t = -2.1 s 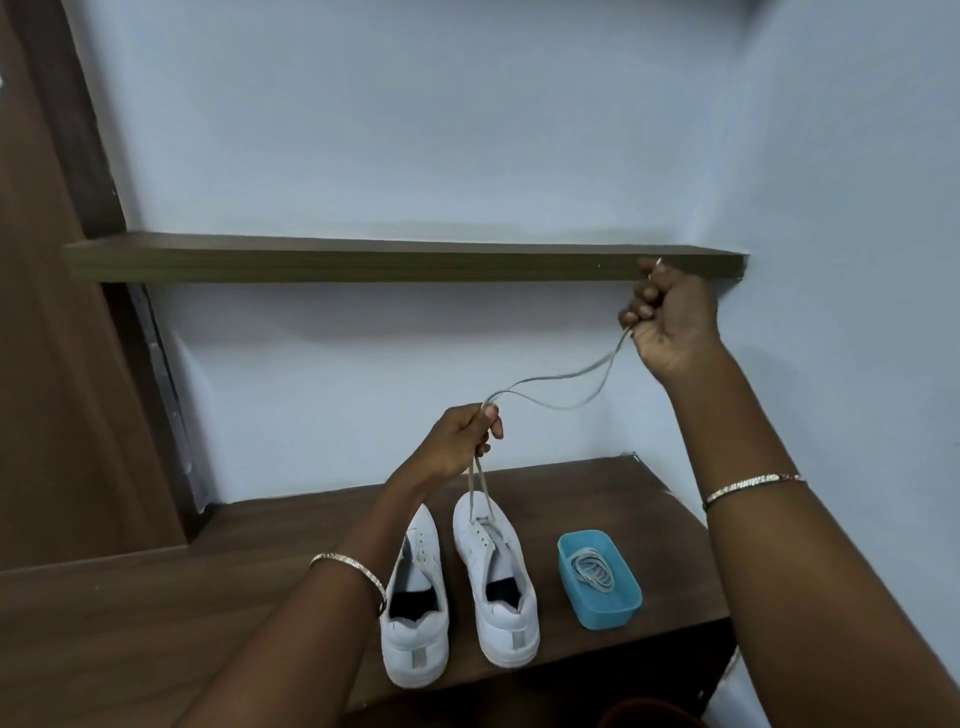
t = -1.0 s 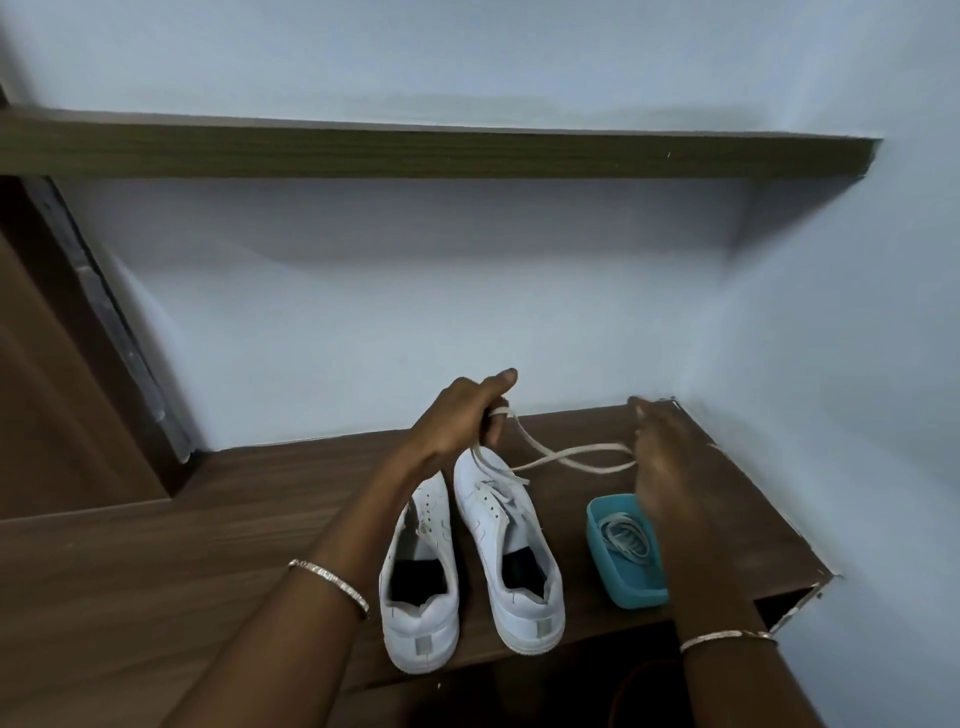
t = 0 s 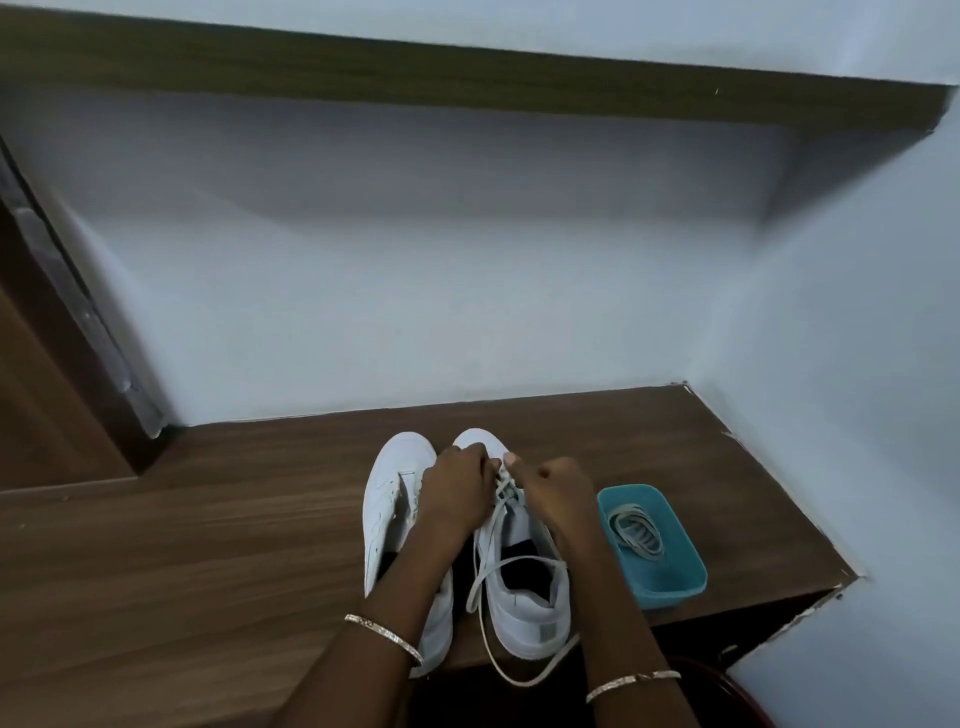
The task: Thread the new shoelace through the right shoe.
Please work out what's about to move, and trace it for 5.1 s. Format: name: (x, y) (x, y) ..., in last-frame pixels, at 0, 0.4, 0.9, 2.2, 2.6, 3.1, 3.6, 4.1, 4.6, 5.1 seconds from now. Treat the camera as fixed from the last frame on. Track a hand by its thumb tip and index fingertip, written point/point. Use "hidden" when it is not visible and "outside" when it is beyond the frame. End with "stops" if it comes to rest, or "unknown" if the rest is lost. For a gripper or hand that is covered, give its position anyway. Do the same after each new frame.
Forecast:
white flat shoelace: (495, 563) (533, 472) (537, 459) (447, 579) (449, 588) (450, 580) (444, 485) (445, 484) (468, 488) (453, 480)
left hand: (489, 455)/(481, 468) (460, 472)/(468, 462) (404, 439)/(417, 445) (464, 509)/(472, 497) (466, 490)/(471, 496) (463, 477)/(466, 489) (349, 409)/(354, 418) (362, 404)/(383, 431) (468, 496)/(457, 480) (385, 396)/(387, 413)
right hand: (506, 450)/(522, 497) (554, 442)/(560, 458) (615, 425)/(595, 433) (492, 486)/(490, 486) (488, 492)/(485, 488) (489, 491)/(481, 480) (514, 468)/(499, 459) (530, 476)/(518, 471) (556, 485)/(532, 470) (532, 467)/(522, 469)

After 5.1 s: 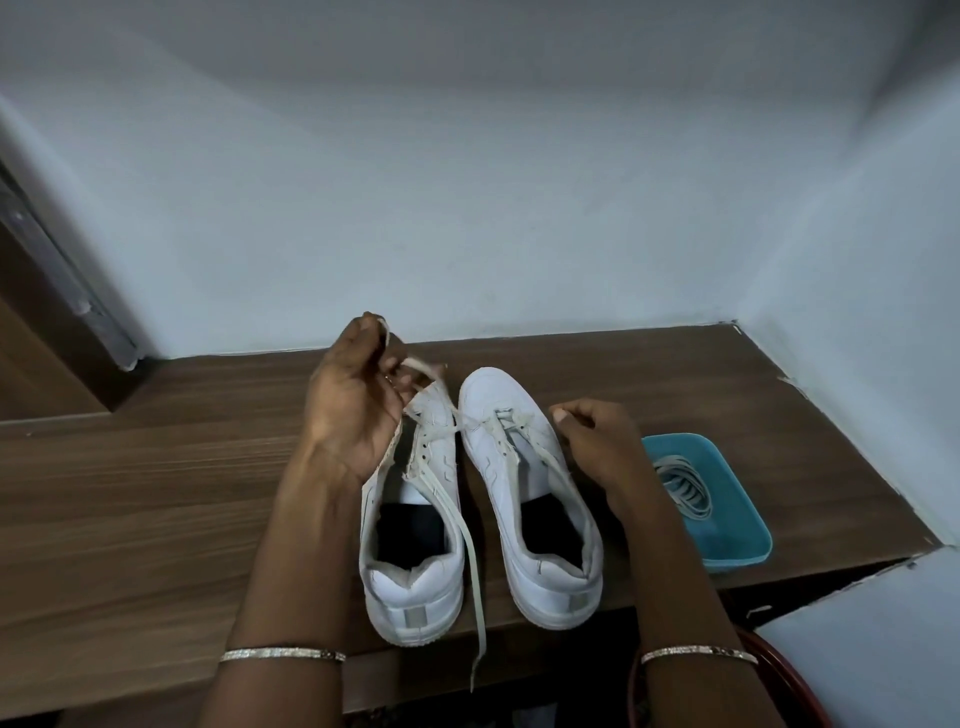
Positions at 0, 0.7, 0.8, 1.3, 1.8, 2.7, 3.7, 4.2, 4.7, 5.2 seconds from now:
white flat shoelace: (465, 422) (484, 427) (484, 427) (473, 438) (481, 452) (457, 440) (528, 404) (505, 360) (491, 405) (490, 420)
left hand: (380, 317)/(382, 337) (480, 423)/(465, 431) (465, 413)/(455, 433) (453, 415)/(453, 411) (483, 446)/(462, 441) (462, 362)/(464, 358) (456, 353)/(464, 339) (453, 351)/(467, 361) (496, 370)/(510, 353) (502, 392)/(508, 397)
right hand: (559, 411)/(546, 412) (511, 433)/(514, 409) (509, 431)/(514, 409) (513, 425)/(519, 410) (515, 425)/(517, 410) (490, 399)/(488, 405) (605, 337)/(576, 353) (560, 362)/(553, 396) (514, 382)/(521, 388) (522, 381)/(524, 384)

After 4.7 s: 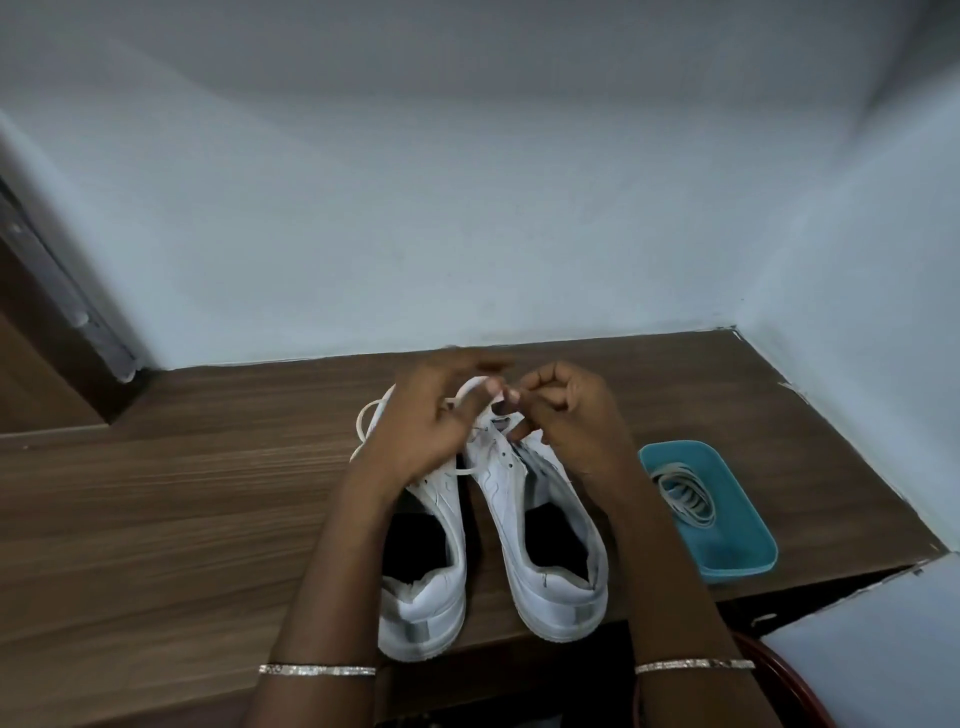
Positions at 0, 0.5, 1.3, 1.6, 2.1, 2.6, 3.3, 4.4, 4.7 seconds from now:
white flat shoelace: (492, 414) (491, 430) (517, 434) (516, 431) (518, 431) (517, 432) (522, 436) (531, 422) (547, 431)
left hand: (497, 379)/(510, 362) (503, 401)/(509, 406) (503, 419)/(498, 431) (506, 430)/(501, 438) (506, 426)/(504, 434) (516, 425)/(508, 434) (513, 428)/(509, 430) (441, 386)/(448, 389) (474, 379)/(462, 396)
right hand: (515, 391)/(522, 396) (523, 390)/(525, 392) (523, 430)/(529, 432) (529, 433)/(531, 431) (533, 433)/(530, 429) (538, 417)/(529, 433) (528, 436)/(526, 434) (595, 387)/(586, 393) (682, 375)/(692, 403)

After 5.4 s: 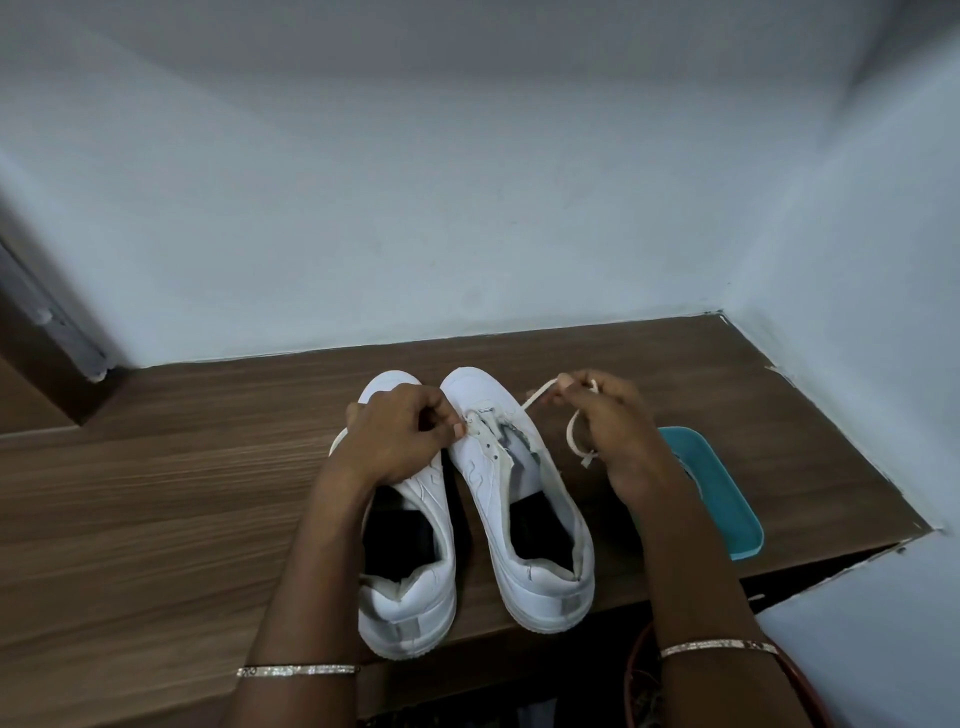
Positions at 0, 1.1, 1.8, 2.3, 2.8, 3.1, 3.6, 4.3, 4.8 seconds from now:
white flat shoelace: (531, 401) (529, 405) (530, 406) (531, 423) (485, 420) (481, 426) (488, 428) (478, 431) (444, 413)
left hand: (458, 415)/(452, 423) (453, 409)/(445, 427) (450, 401)/(441, 412) (506, 410)/(472, 417) (466, 455)/(473, 449) (460, 458)/(470, 447) (459, 460)/(469, 446) (454, 437)/(458, 441) (364, 354)/(361, 356)
right hand: (564, 377)/(555, 399) (544, 391)/(553, 415) (560, 390)/(562, 407) (573, 362)/(556, 342) (497, 424)/(500, 409) (498, 429)/(491, 413) (503, 431)/(501, 430) (492, 441)/(490, 428) (492, 419)/(498, 399)

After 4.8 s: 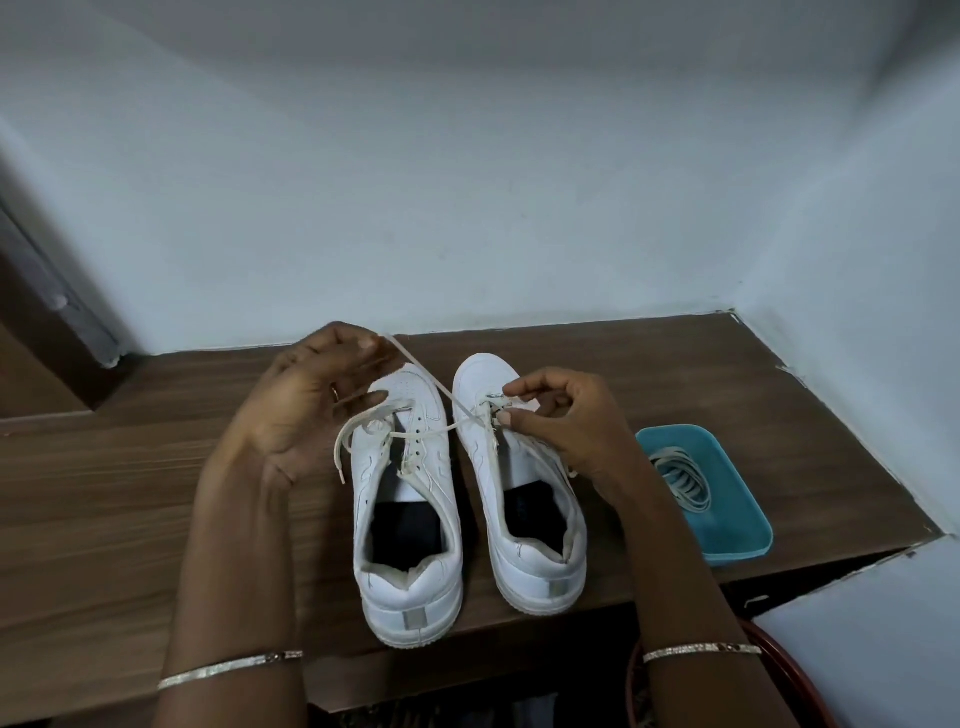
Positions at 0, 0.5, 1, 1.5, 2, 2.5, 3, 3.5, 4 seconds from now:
white flat shoelace: (454, 405) (476, 425) (466, 425) (455, 422) (425, 431) (478, 422) (437, 426) (480, 424) (474, 411)
left hand: (376, 344)/(373, 346) (473, 441)/(462, 427) (441, 384)/(445, 395) (443, 417)/(441, 416) (338, 323)/(350, 358) (480, 433)/(467, 430) (330, 320)/(334, 345) (478, 439)/(467, 430) (461, 411)/(465, 405)
right hand: (501, 413)/(508, 392) (549, 402)/(530, 392) (509, 401)/(514, 400) (518, 432)/(502, 389) (517, 429)/(511, 391) (511, 424)/(511, 405) (511, 425)/(516, 395) (498, 427)/(501, 405) (494, 421)/(490, 409)

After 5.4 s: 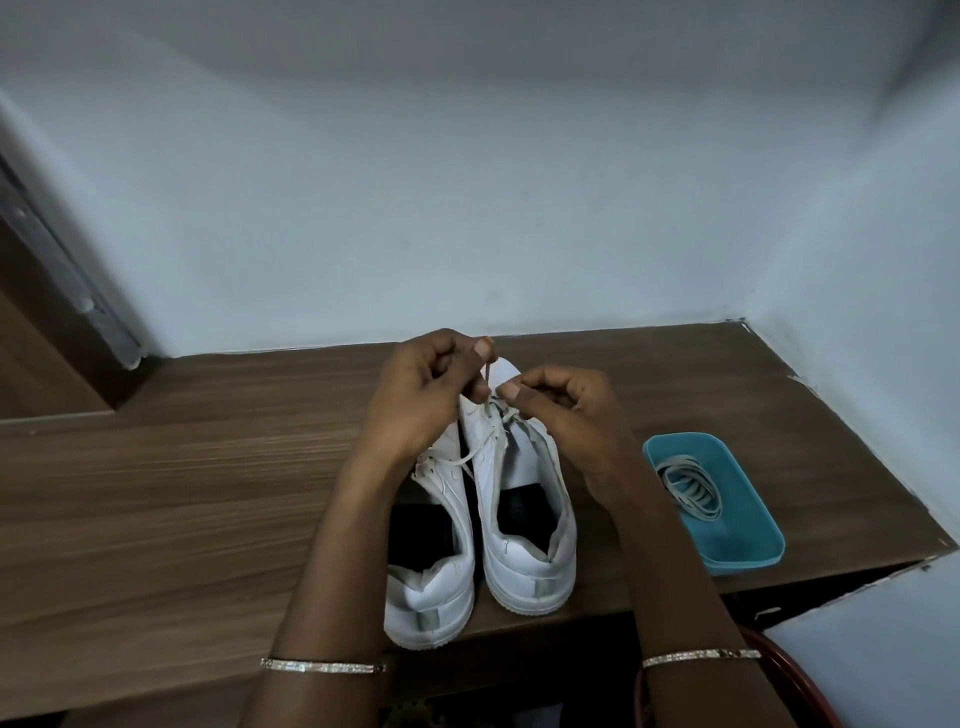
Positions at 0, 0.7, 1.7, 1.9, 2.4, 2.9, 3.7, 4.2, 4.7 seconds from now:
white flat shoelace: (489, 420) (472, 389) (516, 379) (525, 384) (503, 408) (503, 407) (517, 415) (528, 419) (524, 419)
left hand: (485, 344)/(490, 363) (463, 359)/(468, 365) (398, 361)/(368, 358) (392, 376)/(375, 363) (522, 358)/(528, 385) (515, 379)/(519, 385) (508, 407)/(516, 403) (508, 401)/(500, 410) (521, 418)/(516, 419)
right hand: (506, 387)/(501, 391) (528, 373)/(521, 371) (655, 343)/(644, 343) (645, 352)/(639, 337) (525, 389)/(525, 375) (521, 392)/(533, 382) (532, 424)/(527, 421) (540, 427)/(531, 422) (536, 412)/(527, 416)

